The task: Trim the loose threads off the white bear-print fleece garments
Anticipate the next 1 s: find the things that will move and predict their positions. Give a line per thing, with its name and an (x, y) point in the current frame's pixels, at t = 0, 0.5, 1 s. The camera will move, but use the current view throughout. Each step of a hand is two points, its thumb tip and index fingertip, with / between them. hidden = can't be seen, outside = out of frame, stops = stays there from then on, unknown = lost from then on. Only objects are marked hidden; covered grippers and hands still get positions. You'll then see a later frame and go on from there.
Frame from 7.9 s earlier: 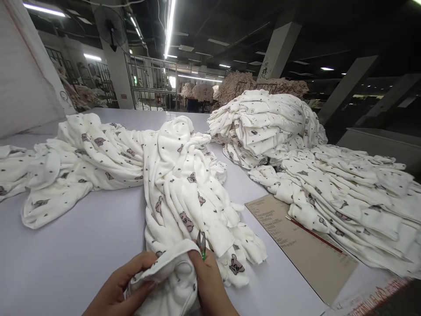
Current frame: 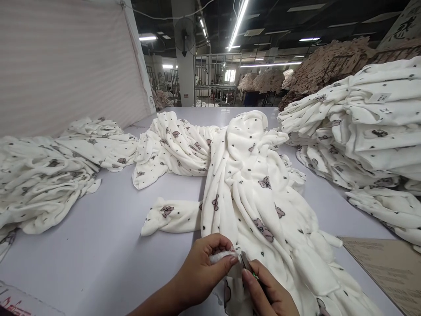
white bear-print fleece garment: (219, 224) (217, 223) (186, 203)
left hand: (236, 257)/(233, 256) (218, 249)/(210, 256) (243, 287)/(247, 280)

